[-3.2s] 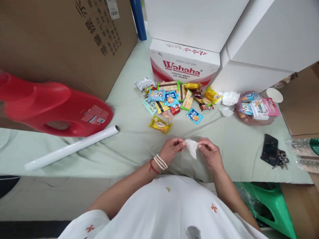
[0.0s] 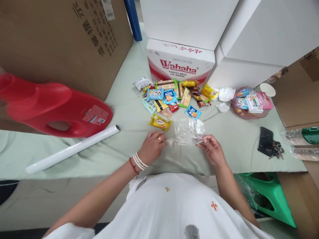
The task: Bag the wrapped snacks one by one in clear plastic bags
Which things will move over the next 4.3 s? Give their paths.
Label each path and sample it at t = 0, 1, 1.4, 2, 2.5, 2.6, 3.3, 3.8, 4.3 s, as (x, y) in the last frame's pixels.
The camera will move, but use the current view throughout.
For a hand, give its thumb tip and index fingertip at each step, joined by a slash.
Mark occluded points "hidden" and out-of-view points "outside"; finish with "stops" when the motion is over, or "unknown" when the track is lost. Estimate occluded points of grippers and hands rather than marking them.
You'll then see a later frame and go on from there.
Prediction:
clear plastic bag: (185, 131) (177, 144) (178, 148) (179, 150) (180, 148) (182, 146) (185, 143) stops
left hand: (165, 146)/(168, 150) (165, 129)/(166, 134) (169, 148)/(167, 150) (173, 174)/(177, 169) (174, 166)/(176, 166) (174, 164)/(176, 164) (181, 163)/(180, 155) (180, 158)/(179, 154) (180, 166)/(186, 166)
right hand: (205, 140)/(204, 141) (186, 145)/(188, 144) (190, 143)/(193, 144) (192, 141)/(195, 142) (199, 148)/(200, 145) (199, 154)/(200, 152) (183, 163)/(182, 165) (184, 161)/(183, 164) (191, 159)/(185, 165)

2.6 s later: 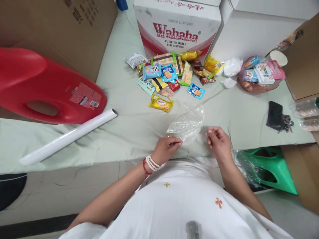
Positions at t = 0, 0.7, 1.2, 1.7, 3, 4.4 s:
clear plastic bag: (187, 124) (191, 121) (192, 121) (192, 122) (182, 133) (194, 137)
left hand: (181, 143)/(183, 144) (189, 141)/(187, 134) (187, 136)/(185, 133) (188, 144)/(194, 144) (163, 138)/(161, 140) (170, 132)/(171, 122)
right hand: (207, 130)/(207, 130) (190, 140)/(190, 143) (191, 139)/(191, 142) (199, 135)/(193, 143) (197, 131)/(199, 120) (214, 121)/(215, 124)

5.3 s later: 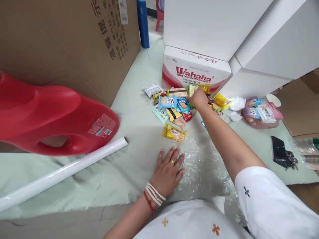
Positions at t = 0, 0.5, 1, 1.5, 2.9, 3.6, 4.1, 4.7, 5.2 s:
clear plastic bag: (205, 163) (205, 163) (205, 163) (205, 163) (205, 154) (198, 157) (210, 159) (208, 158) (219, 158)
green-edged cracker packet: (194, 92) (194, 98) (197, 161) (199, 163) (205, 158) (199, 157) (208, 158) (208, 159) (220, 159)
left hand: (185, 170)/(185, 155) (184, 170)/(184, 155) (182, 170)/(180, 151) (179, 171)/(180, 153) (185, 157)/(185, 147) (178, 147)/(180, 140) (202, 160)/(206, 158) (200, 158)/(202, 152) (212, 155)/(205, 151)
right hand: (188, 98)/(198, 91) (196, 108)/(201, 98) (207, 168)/(198, 155) (207, 168)/(198, 157) (216, 144)/(213, 136) (208, 167)/(199, 165) (211, 171)/(201, 169) (214, 159)/(210, 161) (219, 165)/(215, 157)

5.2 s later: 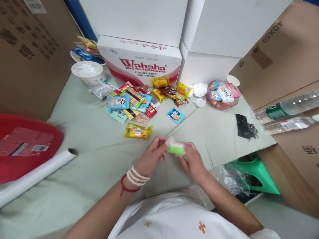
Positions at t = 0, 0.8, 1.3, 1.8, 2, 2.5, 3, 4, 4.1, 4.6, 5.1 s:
clear plastic bag: (176, 147) (218, 90) stops
green-edged cracker packet: (176, 147) (218, 90) stops
clear plastic bag: (200, 102) (200, 102) (199, 103) (164, 155) (160, 155) (160, 153) (158, 156) (157, 157) (160, 157) (158, 155) (152, 152)
left hand: (169, 145)/(166, 143) (134, 176)/(137, 173) (132, 179)/(136, 175) (164, 157)/(161, 157) (158, 154)/(156, 156) (149, 155)/(149, 158) (156, 157)/(155, 158) (164, 160)/(163, 163) (165, 161)/(163, 163) (147, 156)/(145, 159) (148, 155)/(146, 156)
right hand: (180, 153)/(177, 147) (219, 85)/(220, 87) (201, 107)/(199, 108) (160, 161)/(162, 161) (168, 154)/(166, 154) (167, 150)/(170, 153) (164, 160)/(160, 158) (180, 173)/(169, 171) (181, 167)/(175, 158) (179, 151)/(178, 150) (159, 163)/(155, 165)

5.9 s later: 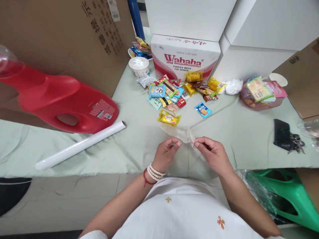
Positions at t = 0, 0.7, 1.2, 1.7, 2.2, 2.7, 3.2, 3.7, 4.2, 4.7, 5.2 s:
clear plastic bag: (186, 137) (193, 136) (195, 133) (193, 136) (193, 136) (203, 148) (179, 134) (177, 136) (182, 134) (180, 146) (191, 147)
left hand: (183, 143)/(182, 147) (191, 142)/(187, 146) (207, 152)/(201, 155) (197, 146)/(192, 149) (191, 143)/(188, 147) (163, 137)/(160, 140) (168, 140)/(164, 141) (148, 126)/(151, 136) (159, 129)/(154, 133) (157, 138)/(153, 141) (170, 147)/(173, 135)
right hand: (194, 144)/(191, 145) (202, 136)/(203, 139) (202, 132)/(203, 134) (210, 134)/(206, 133) (214, 142)/(213, 147) (240, 123)/(238, 127) (193, 125)/(195, 130) (190, 126)/(192, 127) (207, 130)/(208, 131) (201, 136)/(202, 129) (221, 110)/(222, 107)

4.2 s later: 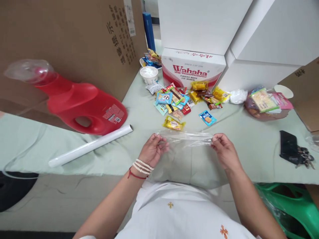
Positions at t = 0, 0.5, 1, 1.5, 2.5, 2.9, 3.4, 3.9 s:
clear plastic bag: (187, 141) (184, 152) (194, 154) (195, 154) (189, 153) (189, 146) (190, 147) (190, 149)
yellow snack packet: (221, 95) (221, 95) (221, 95) (224, 100) (191, 150) stops
left hand: (165, 135)/(159, 139) (162, 144)/(158, 146) (173, 153)/(177, 142) (175, 158)/(176, 140) (166, 162)/(168, 165) (159, 134)/(157, 129) (187, 153)/(187, 154) (171, 140)/(166, 142)
right hand: (211, 138)/(212, 140) (205, 144)/(206, 137) (225, 119)/(226, 117) (226, 109)/(226, 100) (216, 166)/(213, 167) (201, 129)/(200, 122) (198, 150)/(187, 149) (197, 157)/(185, 155)

